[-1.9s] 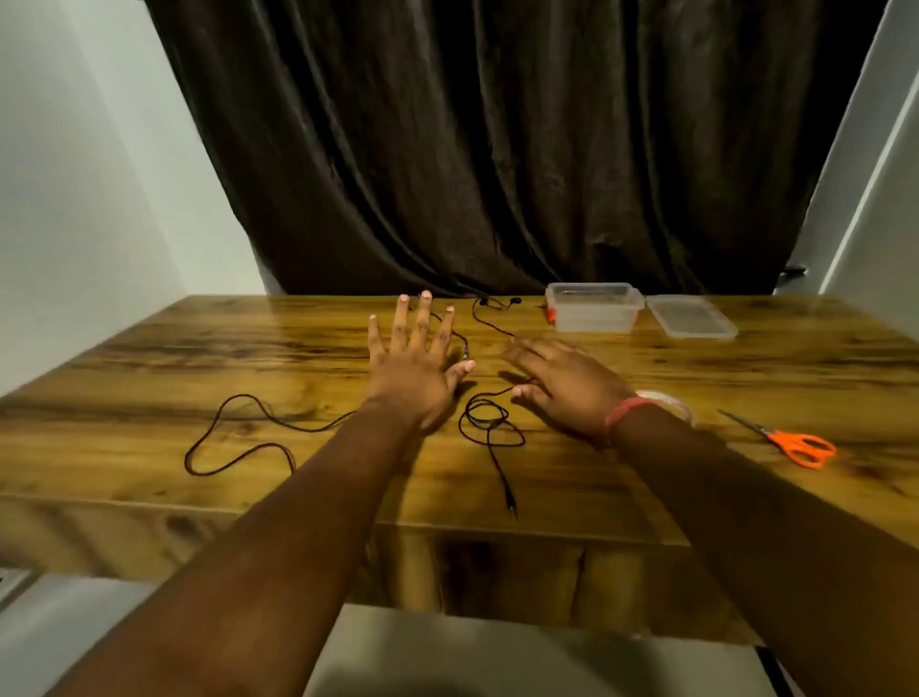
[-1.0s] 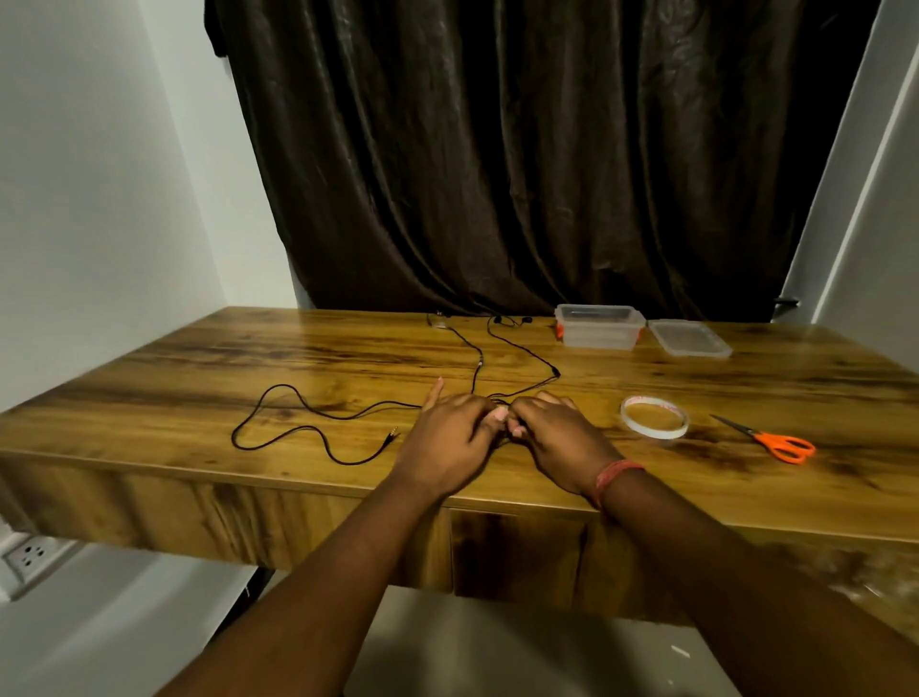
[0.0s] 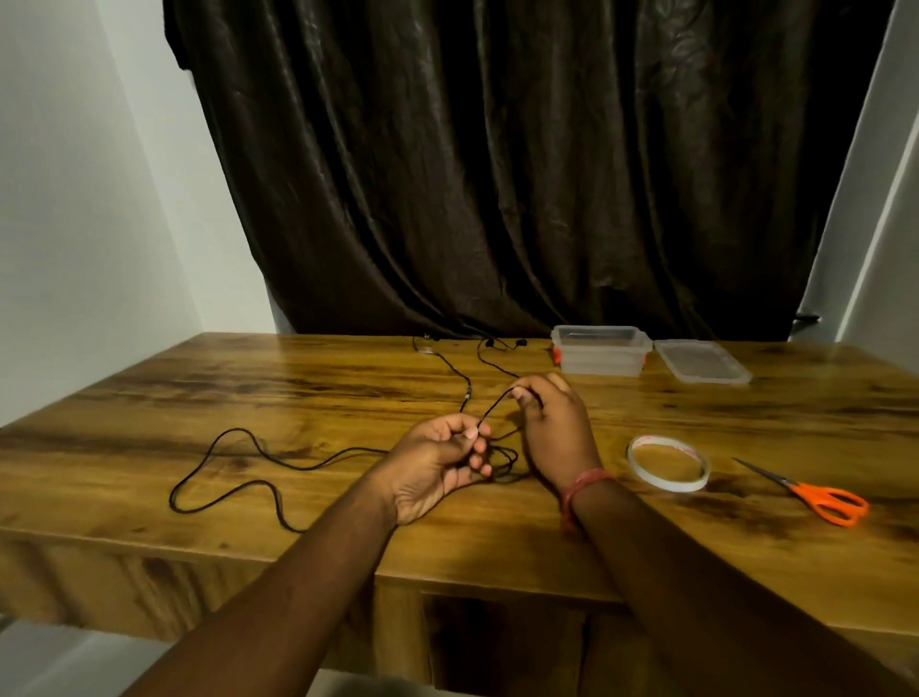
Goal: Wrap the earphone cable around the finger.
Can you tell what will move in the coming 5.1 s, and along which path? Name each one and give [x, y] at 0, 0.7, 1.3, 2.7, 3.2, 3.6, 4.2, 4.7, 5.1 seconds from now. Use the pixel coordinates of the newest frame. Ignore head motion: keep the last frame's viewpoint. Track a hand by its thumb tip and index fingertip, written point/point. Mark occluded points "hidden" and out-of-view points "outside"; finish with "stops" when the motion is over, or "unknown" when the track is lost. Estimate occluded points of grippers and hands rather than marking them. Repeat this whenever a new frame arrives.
black wired earphones: [498, 453] [489, 434] [496, 392] [505, 399] [466, 386] [488, 386] [486, 382] [468, 383] [497, 397]
left hand: [480, 435]/[493, 432] [470, 377]/[483, 370] [490, 389]/[506, 381] [500, 395]/[512, 395] [464, 371]/[471, 361] [485, 386]/[500, 385] [487, 383]/[500, 375] [470, 379]/[477, 368] [493, 398]/[509, 402]
right hand: [518, 389]/[507, 393] [494, 387]/[484, 398] [505, 373]/[500, 384] [513, 387]/[497, 390] [483, 413]/[478, 419] [511, 369]/[500, 373] [512, 383]/[506, 399] [478, 415]/[497, 427] [510, 369]/[516, 387]

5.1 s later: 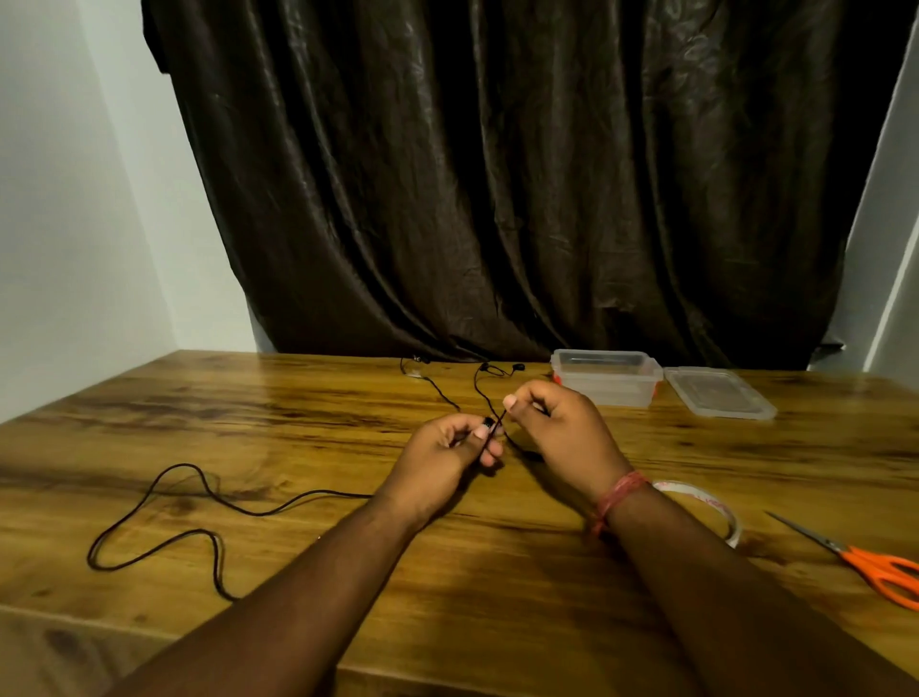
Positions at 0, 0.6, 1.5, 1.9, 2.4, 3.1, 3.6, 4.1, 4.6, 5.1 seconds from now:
black wired earphones: [488, 430] [465, 411] [485, 419] [461, 408] [483, 413] [472, 418] [476, 418] [490, 441] [465, 418] [471, 434]
left hand: [483, 431]/[501, 437] [459, 406]/[475, 390] [478, 423]/[498, 418] [450, 401]/[467, 384] [479, 422]/[497, 415] [462, 410]/[483, 396] [469, 413]/[489, 409] [477, 424]/[497, 426] [453, 403]/[467, 394] [459, 416]/[475, 428]
right hand: [503, 398]/[510, 420] [475, 450]/[482, 463] [506, 404]/[501, 416] [473, 456]/[482, 464] [480, 425]/[477, 434] [493, 437]/[484, 448] [476, 427]/[478, 440] [500, 399]/[507, 408] [478, 440]/[473, 455] [526, 430]/[511, 401]

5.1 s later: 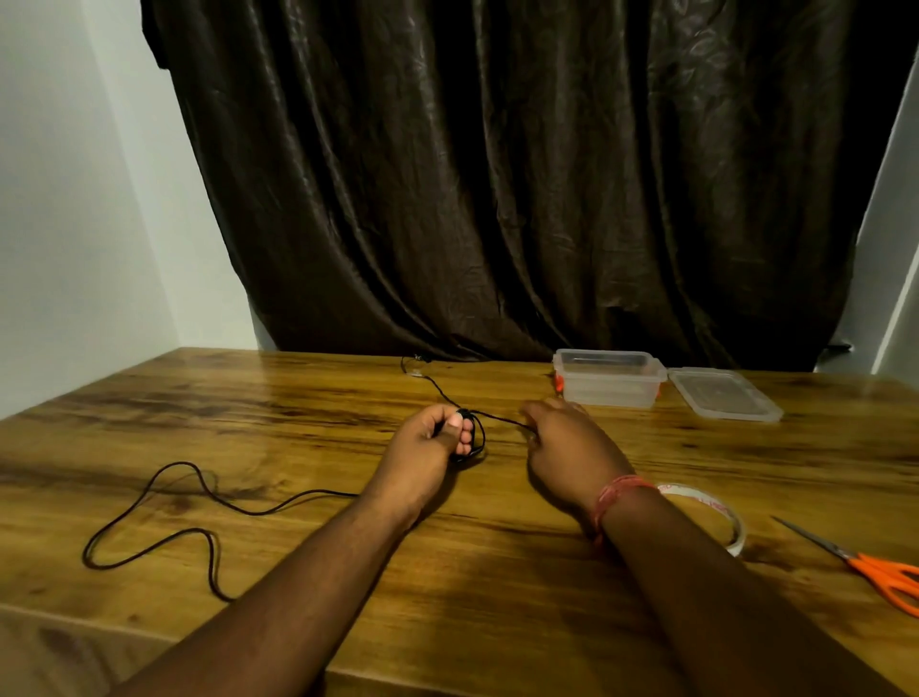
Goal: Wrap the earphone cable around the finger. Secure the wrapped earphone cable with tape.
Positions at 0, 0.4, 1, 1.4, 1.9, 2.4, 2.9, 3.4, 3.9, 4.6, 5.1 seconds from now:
black wired earphones: [471, 435] [484, 448] [485, 451] [486, 455] [485, 454] [486, 451] [484, 455] [492, 449] stops
white tape roll: [696, 520] [696, 520] [696, 520] [696, 520] [696, 520] [696, 520] [696, 520] [696, 520] [696, 520] [696, 520] [669, 516]
left hand: [459, 417]/[475, 430] [475, 427]/[486, 440] [477, 426]/[495, 438] [476, 425]/[503, 424] [476, 423]/[500, 413] [473, 429]/[493, 413] [473, 428]/[475, 423] [476, 429]/[481, 417] [474, 445]/[490, 434] [469, 440]/[490, 429] [482, 437]/[494, 434]
right hand: [527, 432]/[512, 402] [476, 437]/[468, 414] [491, 425]/[481, 417] [495, 431]/[495, 420] [486, 426]/[489, 418] [489, 437]/[493, 421] [488, 427]/[483, 423] [496, 417]/[494, 419] [499, 415]/[498, 415] [608, 450]/[615, 446] [643, 527]/[652, 523]

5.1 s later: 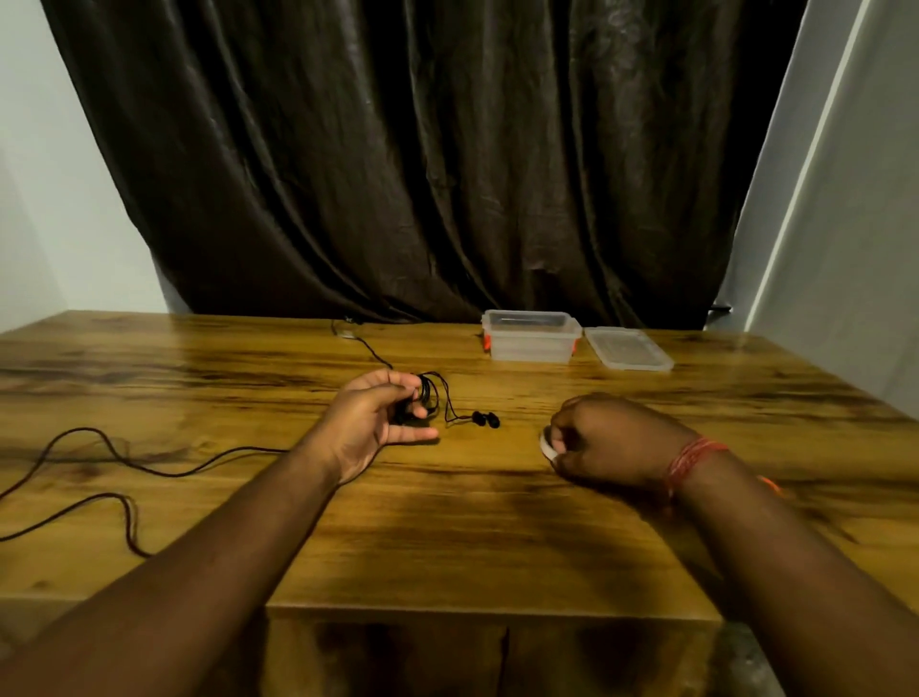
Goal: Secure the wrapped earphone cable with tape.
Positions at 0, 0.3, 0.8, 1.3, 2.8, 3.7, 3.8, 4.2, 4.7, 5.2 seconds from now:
black wired earphones: [419, 398] [387, 380] [398, 385] [393, 386] [391, 372] [391, 377] stops
white tape roll: [572, 447] [457, 356] [449, 385] [444, 388] [443, 383] [415, 407] stops
orange-handled scissors: [765, 483] [765, 483] [765, 483] [765, 483] [765, 483] [765, 483] [765, 483] [708, 482] [677, 484] [536, 484]
left hand: [408, 388]/[418, 385] [416, 369]/[409, 368] [423, 382]/[423, 381] [419, 379]/[418, 384] [378, 356]/[384, 357] [381, 363]/[391, 364] stops
right hand: [549, 457]/[557, 453] [445, 378]/[448, 373] [439, 397]/[438, 392] [446, 396]/[442, 394] [472, 376]/[462, 380] [652, 422]/[664, 424] [679, 438]/[701, 450] [700, 466]/[701, 462] [688, 497]/[680, 468] [581, 474]/[560, 450]

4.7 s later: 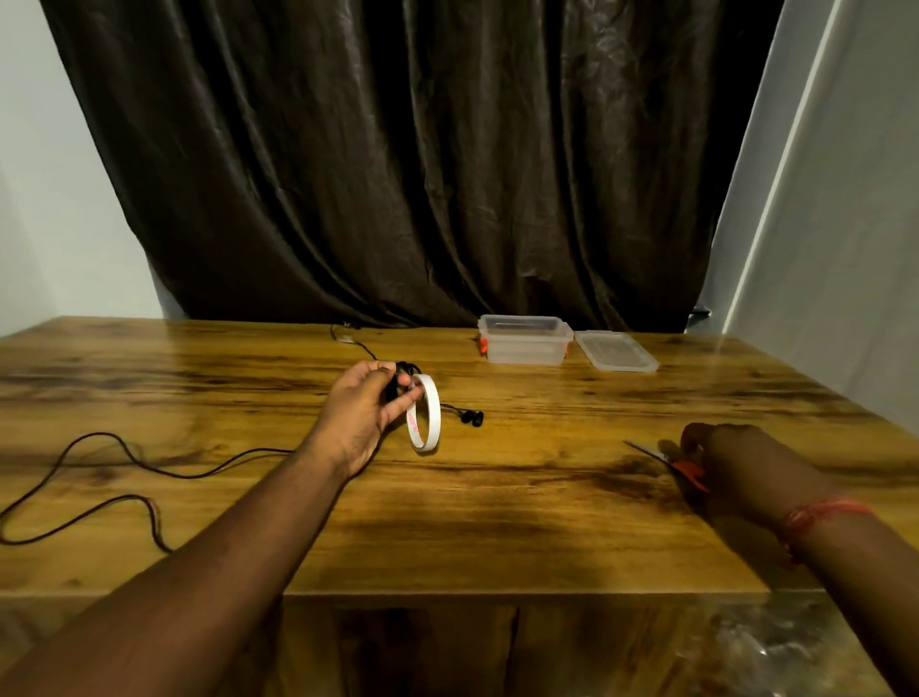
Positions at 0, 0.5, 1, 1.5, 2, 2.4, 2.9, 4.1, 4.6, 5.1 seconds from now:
white tape roll: [424, 412] [423, 412] [424, 412] [421, 411] [456, 390] [469, 377] [463, 378] [438, 390] [447, 389] [433, 397]
orange-handled scissors: [681, 469] [578, 472] [549, 457] [462, 368] [478, 347] [471, 350] [463, 369] [424, 402] [426, 398] [464, 370]
right hand: [680, 490]/[673, 463] [583, 470]/[563, 448] [553, 461]/[538, 450] [439, 377]/[443, 372] [464, 365]/[461, 343] [464, 376]/[465, 336] [463, 388]/[450, 352] [428, 396]/[391, 430] [423, 403]/[397, 423] [458, 389]/[439, 391]

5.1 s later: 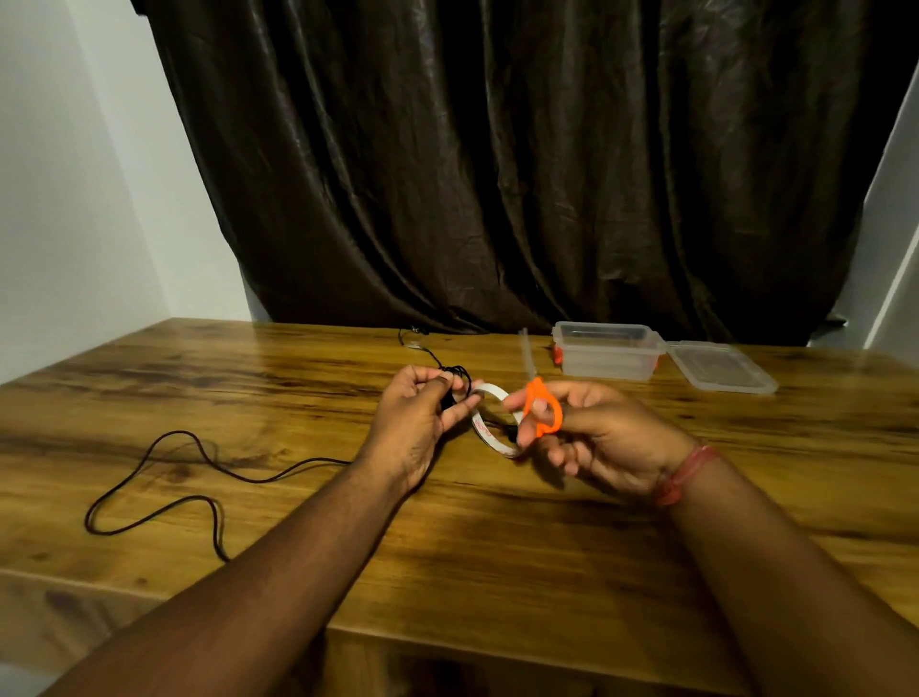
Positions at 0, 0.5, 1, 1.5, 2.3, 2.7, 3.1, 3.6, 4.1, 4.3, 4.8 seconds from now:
black wired earphones: [454, 387] [462, 389] [464, 391] [469, 398] [483, 414] [491, 415] [498, 421] [503, 421] [505, 416] [506, 424] [502, 425]
white tape roll: [498, 418] [504, 427] [504, 432] [518, 444] [657, 458] stops
orange-handled scissors: [536, 388] [660, 428] [687, 451] [714, 476] stops
left hand: [450, 378]/[450, 374] [458, 384]/[459, 376] [460, 385]/[463, 380] [464, 388]/[464, 386] [476, 393]/[477, 395] [484, 396]/[487, 399] [487, 394]/[490, 398] [496, 401]/[496, 399] [491, 393]/[492, 391] [488, 396]/[490, 390] [484, 396]/[485, 387]
right hand: [528, 409]/[507, 409] [662, 440]/[671, 436] [654, 430]/[664, 430] [541, 456]/[528, 453] [526, 403]/[523, 375] [499, 433]/[489, 388] [501, 410]/[494, 386] [506, 407]/[500, 387] [512, 409]/[507, 386] [508, 407]/[510, 387] [507, 403]/[502, 388]

